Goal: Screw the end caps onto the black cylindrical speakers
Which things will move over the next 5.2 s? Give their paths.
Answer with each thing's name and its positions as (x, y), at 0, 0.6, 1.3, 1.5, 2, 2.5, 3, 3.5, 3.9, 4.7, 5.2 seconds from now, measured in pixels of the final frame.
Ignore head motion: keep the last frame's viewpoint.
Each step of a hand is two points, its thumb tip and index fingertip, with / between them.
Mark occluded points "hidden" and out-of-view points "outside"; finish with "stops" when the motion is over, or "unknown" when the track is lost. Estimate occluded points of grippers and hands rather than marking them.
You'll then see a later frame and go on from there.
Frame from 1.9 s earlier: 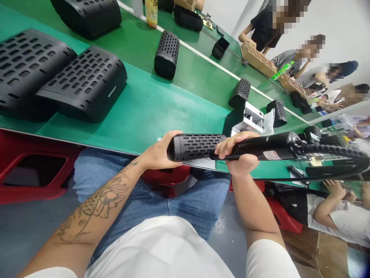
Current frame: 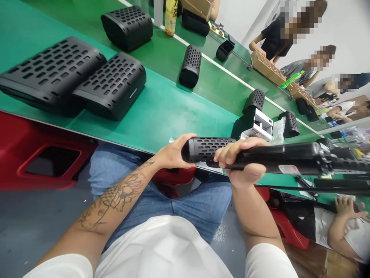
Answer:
black corded electric screwdriver: (272, 158) (242, 155) (285, 154) (309, 133) (294, 138) (301, 166) (290, 166) (286, 162) (282, 159) (277, 150) (294, 134)
black perforated cylindrical speaker: (209, 150) (208, 150) (202, 147) (199, 150) (204, 147) (205, 150) (205, 151) (204, 150) (205, 149) (205, 146) (207, 144)
left hand: (194, 166)/(196, 136) (194, 166)/(198, 136) (197, 172)/(183, 145) (204, 201)/(212, 178) (204, 154)/(224, 145) (207, 158)/(227, 147) (207, 158)/(227, 148) (206, 160)/(227, 147) (207, 162)/(228, 147) (206, 160)/(225, 145) (208, 157)/(224, 139)
right hand: (258, 169)/(243, 154) (211, 161)/(218, 157) (277, 161)/(252, 143) (304, 122)/(293, 125) (289, 130)/(282, 134) (290, 167)/(279, 158) (264, 165)/(264, 162) (258, 164)/(258, 158) (258, 161)/(257, 155) (252, 158)/(249, 149) (299, 128)/(284, 129)

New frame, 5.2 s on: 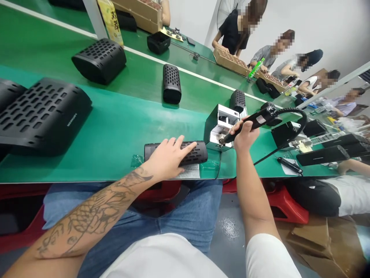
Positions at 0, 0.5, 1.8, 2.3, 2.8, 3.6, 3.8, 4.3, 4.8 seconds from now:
black corded electric screwdriver: (251, 124) (255, 149) (209, 145) (250, 128) (170, 161) (168, 159) (168, 160) (202, 148) (258, 124)
black perforated cylindrical speaker: (176, 153) (173, 157) (168, 157) (173, 157) (161, 161) (155, 163) (157, 163) (161, 160) (162, 68)
left hand: (180, 166)/(193, 143) (163, 171)/(157, 140) (165, 172)/(157, 141) (165, 174)/(156, 139) (167, 175)/(160, 142) (169, 175)/(163, 144) (169, 175)/(163, 144) (155, 177)/(152, 148) (172, 90)/(149, 76)
right hand: (252, 118)/(244, 120) (250, 156)/(237, 139) (195, 154)/(196, 144) (243, 121)/(242, 125) (148, 187)/(155, 154) (131, 187)/(157, 164) (136, 186)/(155, 166) (187, 170)/(183, 145) (262, 121)/(252, 118)

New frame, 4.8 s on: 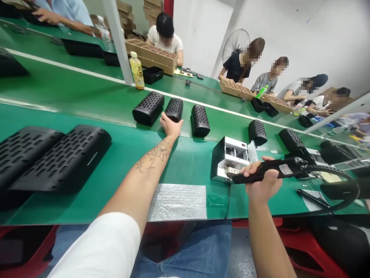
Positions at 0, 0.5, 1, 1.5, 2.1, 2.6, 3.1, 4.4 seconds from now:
black corded electric screwdriver: (270, 170) (259, 164) (287, 203) outside outside (266, 240) (252, 217) (248, 228)
black perforated cylindrical speaker: (174, 110) (179, 123) stops
black perforated cylindrical speaker: (200, 120) (200, 117) (179, 197) (180, 206) (180, 206) (181, 203) stops
left hand: (182, 122)/(163, 112) (207, 129)/(192, 120) (155, 216)/(157, 181) (162, 235)/(156, 226) (179, 258)/(189, 259) (164, 223)/(159, 186) (162, 224)/(163, 190) (163, 221)/(163, 188)
right hand: (274, 169)/(262, 160) (259, 163)/(252, 160) (305, 214)/(272, 185) outside/(262, 249) unknown

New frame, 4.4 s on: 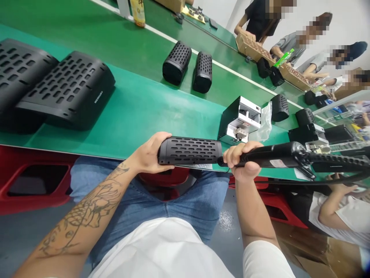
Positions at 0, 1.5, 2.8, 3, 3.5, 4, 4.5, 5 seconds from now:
black corded electric screwdriver: (266, 156) (243, 145) (274, 125) (282, 131) (199, 145) (197, 148) (261, 140) (278, 125)
left hand: (172, 166)/(173, 137) (176, 163)/(177, 134) (176, 162)/(175, 133) (177, 162)/(176, 134) (181, 165)/(178, 136) (181, 165)/(179, 137) (182, 172)/(163, 152) (191, 158)/(207, 138)
right hand: (250, 164)/(243, 153) (237, 156)/(226, 140) (278, 114)/(267, 120) (288, 121)/(273, 121) (176, 166)/(181, 140) (167, 168)/(178, 150) (252, 138)/(235, 126) (274, 118)/(267, 122)

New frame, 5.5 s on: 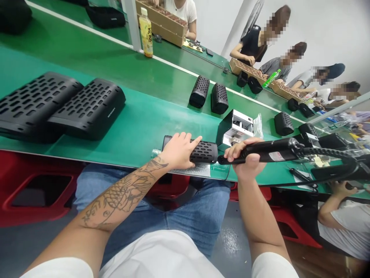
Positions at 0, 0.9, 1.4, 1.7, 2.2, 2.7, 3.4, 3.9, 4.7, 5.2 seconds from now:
black corded electric screwdriver: (263, 152) (246, 147) (244, 147) (249, 145) (265, 135) (238, 149) (223, 147) (217, 149) (266, 137) (198, 144)
black perforated cylindrical speaker: (190, 150) (188, 148) (189, 148) (191, 147) (195, 146) (179, 152) (172, 151) (174, 152) (181, 149) (166, 154)
left hand: (192, 164)/(199, 137) (192, 163)/(199, 139) (193, 163)/(199, 140) (194, 164)/(198, 140) (184, 163)/(188, 139) (175, 166)/(173, 139) (177, 168)/(174, 139) (176, 168)/(174, 141) (178, 169)/(174, 142) (180, 171)/(176, 143)
right hand: (253, 155)/(246, 145) (227, 150)/(231, 147) (225, 152)/(231, 147) (240, 147)/(238, 142) (263, 128)/(258, 131) (236, 166)/(220, 143) (207, 158)/(209, 148) (197, 163)/(202, 151) (268, 129)/(260, 128) (176, 153)/(184, 144)

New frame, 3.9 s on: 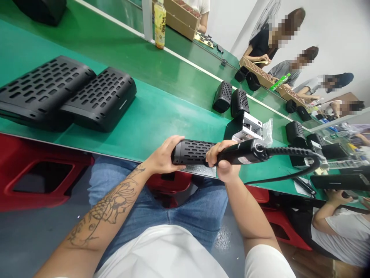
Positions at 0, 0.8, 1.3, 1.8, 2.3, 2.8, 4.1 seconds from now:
black corded electric screwdriver: (238, 153) (284, 143) (223, 147) (216, 152) (265, 142) (282, 137) (306, 177)
black perforated cylindrical speaker: (198, 153) (205, 150) (189, 154) (187, 155) (199, 150) (196, 73) (212, 82)
black perforated cylindrical speaker: (223, 97) (223, 97) (223, 97) (223, 97) (223, 97) (223, 97) (205, 157)
left hand: (184, 166)/(185, 138) (185, 167)/(185, 139) (188, 168)/(186, 141) (187, 168)/(187, 141) (178, 166)/(179, 138) (201, 79)/(183, 76) (175, 164)/(199, 144)
right hand: (219, 165)/(219, 152) (289, 136)/(276, 133) (203, 154)/(205, 144) (189, 169)/(195, 154) (256, 146)/(241, 133) (272, 131)/(268, 135) (304, 186)/(282, 164)

